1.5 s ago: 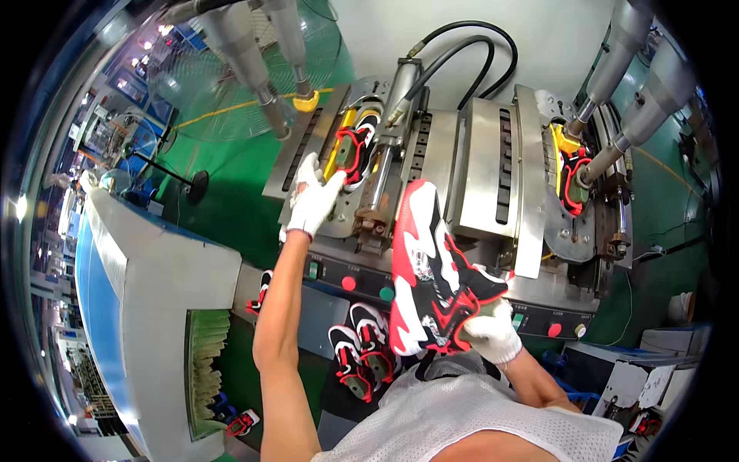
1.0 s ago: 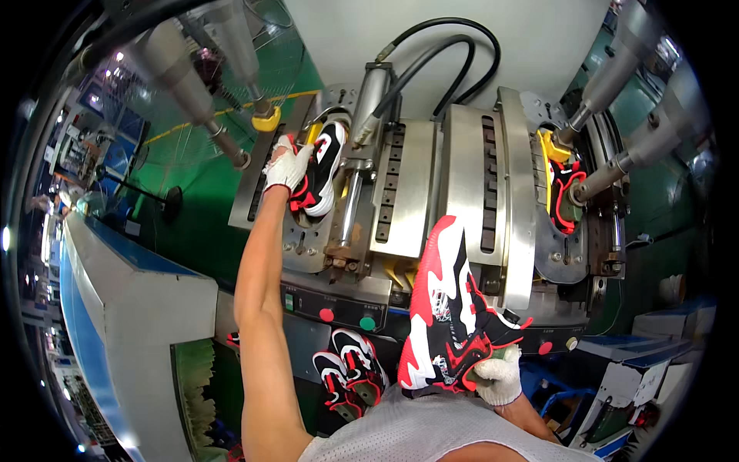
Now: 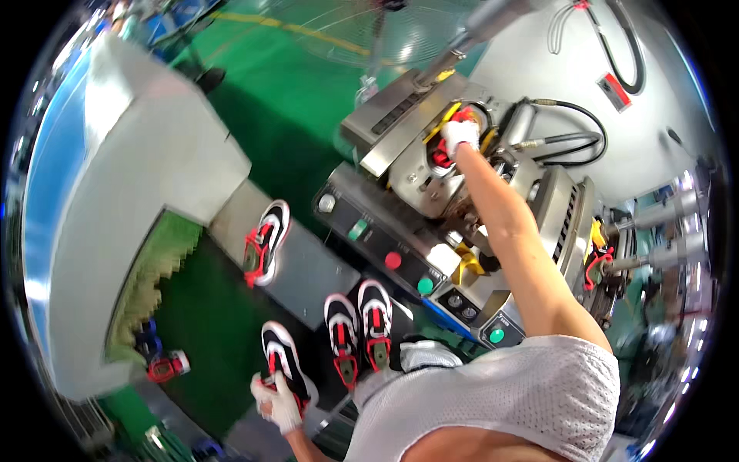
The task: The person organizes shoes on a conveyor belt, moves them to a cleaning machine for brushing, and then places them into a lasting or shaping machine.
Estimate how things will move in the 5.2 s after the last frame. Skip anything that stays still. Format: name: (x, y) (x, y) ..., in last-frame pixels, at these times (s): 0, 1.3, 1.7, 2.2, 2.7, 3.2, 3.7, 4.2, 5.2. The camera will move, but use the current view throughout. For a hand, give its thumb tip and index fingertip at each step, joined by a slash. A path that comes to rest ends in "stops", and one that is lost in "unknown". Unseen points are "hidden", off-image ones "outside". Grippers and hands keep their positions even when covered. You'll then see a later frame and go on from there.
black, white and red sneaker: (285, 366) (263, 364) (280, 365) (453, 461) outside outside stops
black, white and red sneaker: (453, 139) (449, 122) stops
black, white and red sneaker: (343, 338) (349, 329) (342, 359) outside outside outside stops
black, white and red sneaker: (167, 366) (167, 366) (167, 366) (167, 366) (167, 366) (167, 366) (167, 366) (159, 370) (517, 408)
left hand: (277, 375)/(260, 375) (260, 366)/(254, 362) (274, 369)/(261, 355) (439, 452)/(436, 434) outside (462, 450)/(470, 433) (175, 390)/(163, 396) (147, 368)/(148, 368) (547, 363)/(569, 332)
right hand: (454, 128)/(459, 128) (357, 344)/(379, 316) (366, 386)/(369, 370) outside outside outside (401, 388)/(415, 371) (375, 396)/(380, 373) (504, 431)/(509, 404)

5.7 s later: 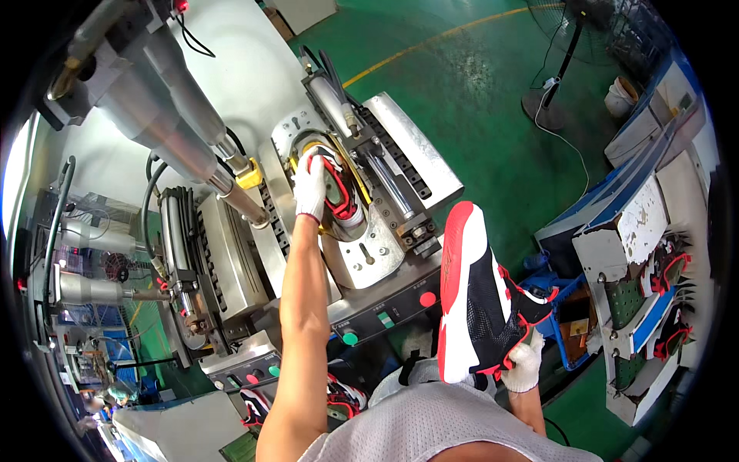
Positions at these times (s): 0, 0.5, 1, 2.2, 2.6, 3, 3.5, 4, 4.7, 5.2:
black, white and red sneaker: (162, 281) (162, 281) (162, 281) (162, 281) (162, 281) (162, 281) (162, 281) (162, 281) (196, 287) (169, 303)
black, white and red sneaker: (336, 191) (307, 255) (336, 453) (325, 412) stops
black, white and red sneaker: (485, 298) (418, 246) (348, 158) (324, 158) stops
black, white and red sneaker: hidden hidden hidden hidden hidden hidden outside outside (265, 330) (250, 354)
left hand: (318, 156)/(317, 150) (282, 260)/(283, 243) outside/(324, 456) outside (263, 456)/(263, 459) (271, 456)/(268, 460) outside outside/(272, 449) (196, 272)/(177, 273) (168, 302)/(163, 306)
right hand: (512, 349)/(510, 309) (462, 275)/(460, 237) (347, 187)/(361, 174) (337, 387)/(331, 364) (339, 379)/(334, 361) (338, 379)/(334, 360) (324, 399)/(322, 372) (318, 458)/(308, 448) (319, 362)/(301, 317) (300, 373)/(286, 334)

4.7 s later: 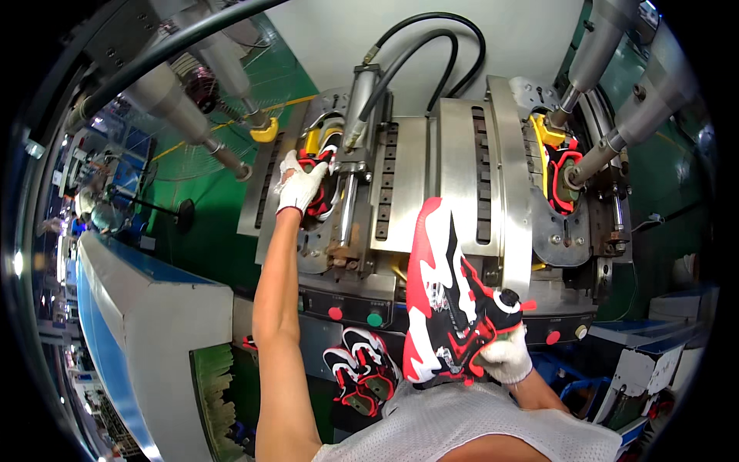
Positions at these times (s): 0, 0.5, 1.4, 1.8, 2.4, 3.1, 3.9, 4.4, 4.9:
black, white and red sneaker: (319, 182) (292, 180) (320, 413) (335, 403) (328, 404) (300, 443) outside hidden hidden
black, white and red sneaker: (348, 379) (348, 379) (348, 379) (348, 379) (348, 379) (343, 390) outside hidden outside
black, white and red sneaker: (453, 298) (449, 301) (337, 165) (342, 159) (323, 173) (116, 290) stops
left hand: (324, 165)/(291, 151) (277, 179)/(260, 179) (319, 421)/(309, 426) (351, 414)/(331, 421) (356, 398)/(340, 404) (323, 435)/(322, 430) outside/(294, 446) outside outside
right hand: (484, 353)/(479, 299) (463, 359)/(458, 309) (323, 159)/(327, 149) (318, 161)/(321, 162) (298, 190)/(304, 152) (372, 389)/(370, 362) outside outside unknown

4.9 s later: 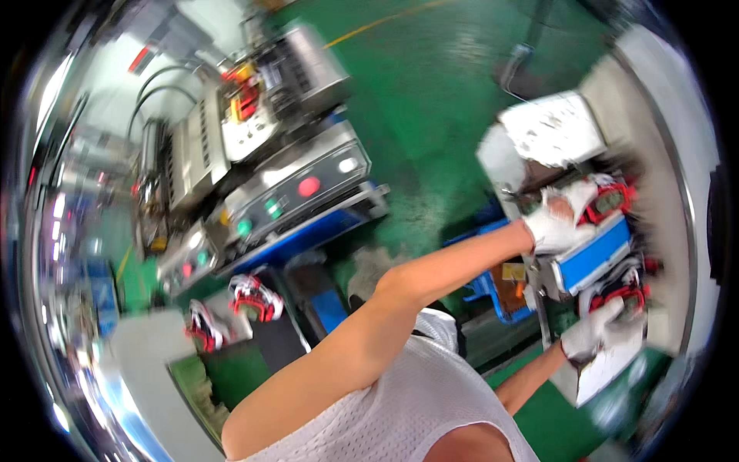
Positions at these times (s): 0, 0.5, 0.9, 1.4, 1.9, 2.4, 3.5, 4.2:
black, white and red sneaker: (603, 200) (629, 188) stops
black, white and red sneaker: (615, 295) hidden hidden hidden hidden hidden (660, 281) (660, 281)
black, white and red sneaker: (256, 298) (256, 298) (260, 298) (276, 286) (281, 281) (285, 275) (255, 289) (273, 291)
blue and black sneaker: hidden hidden hidden hidden hidden hidden (251, 372) (234, 260)
left hand: (593, 229)/(593, 188) (248, 354)/(244, 352) (268, 373)/(258, 373) (244, 383)/(243, 385) (256, 382)/(256, 385) (252, 380)/(252, 384) (257, 372)/(256, 383) (200, 222)/(192, 206)
right hand: (622, 291)/(643, 300) (323, 234)/(323, 209) (271, 289)/(264, 266) (278, 277)/(267, 262) (275, 278)/(265, 265) (279, 275)/(269, 261) (257, 308)/(252, 294) (253, 266)/(268, 249)

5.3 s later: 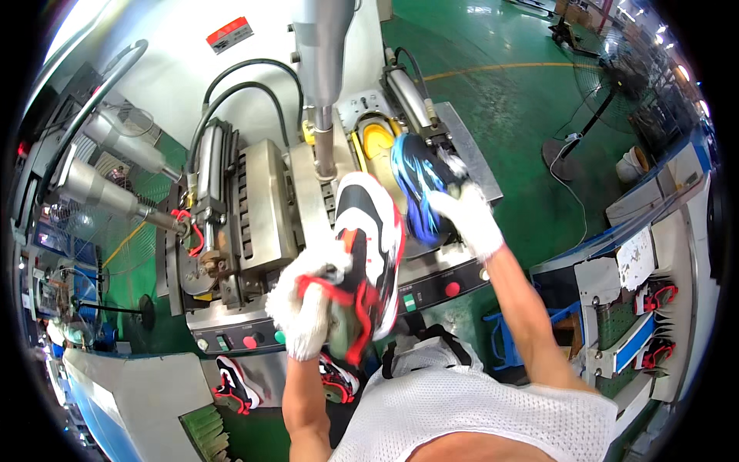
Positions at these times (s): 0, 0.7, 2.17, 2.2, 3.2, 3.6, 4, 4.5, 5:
black, white and red sneaker: (338, 379) (338, 379) (338, 379) (338, 379) (320, 361) (312, 373) (313, 385) stops
black, white and red sneaker: (236, 385) (236, 385) (235, 377) (236, 376) (231, 384) (231, 384) (231, 384) (242, 386) (354, 395)
black, white and red sneaker: (364, 263) (316, 440) (300, 409) (300, 409) (307, 409) (311, 406) (311, 398) (312, 410) (408, 397)
blue and black sneaker: (423, 187) (372, 160) stops
left hand: (320, 279)/(319, 258) (297, 444)/(293, 438) (243, 381)/(228, 380) (243, 380)/(229, 379) (315, 409)/(303, 401) (298, 399)/(304, 395) (247, 392)/(233, 396) (241, 392)/(224, 393) (351, 416)/(334, 398)
right hand: (431, 201)/(438, 193) (355, 232)/(369, 190) (324, 425)/(315, 396) (324, 424)/(312, 396) (337, 383)/(335, 351) (330, 388)/(324, 362) (330, 416)/(328, 393) (340, 415)/(338, 398) (434, 416)/(435, 380)

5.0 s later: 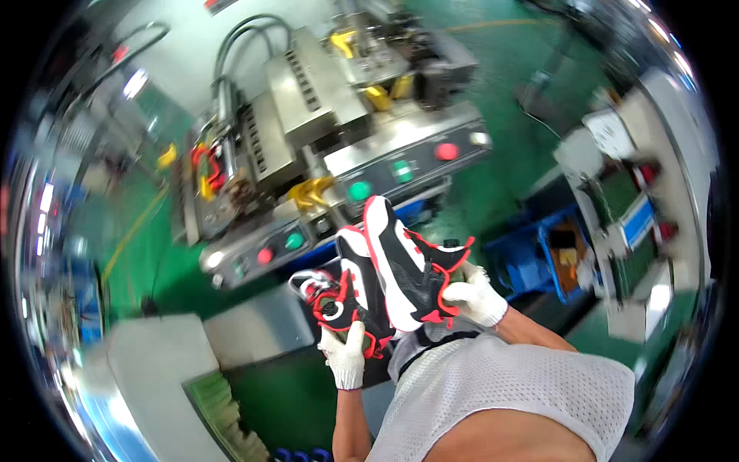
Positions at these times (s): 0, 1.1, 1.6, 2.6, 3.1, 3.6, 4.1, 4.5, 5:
black, white and red sneaker: (314, 289) (314, 289) (314, 289) (314, 289) (314, 289) (309, 321) (322, 332) (474, 286) (673, 250)
black, white and red sneaker: (357, 295) (636, 184) stops
black, white and red sneaker: (410, 266) (655, 251) (660, 243) stops
black, white and red sneaker: (208, 169) (208, 169) (208, 169) (191, 195) (176, 187) (259, 366) (323, 402) (401, 313) (604, 227)
left hand: (359, 323)/(338, 309) (614, 230)/(606, 203) (342, 378)/(334, 376) (199, 191)/(176, 196) (169, 186)/(153, 198) (269, 380)/(258, 384) (321, 411)/(309, 416) (369, 327)/(350, 316) (574, 230)/(562, 205)
right hand: (446, 293)/(436, 256) (658, 236)/(671, 235) (436, 271)/(430, 247) (452, 252)/(456, 250) (453, 261)/(455, 258) (351, 332)/(343, 302) (356, 322)/(349, 315) (493, 317)/(479, 275) (641, 310)/(645, 290)

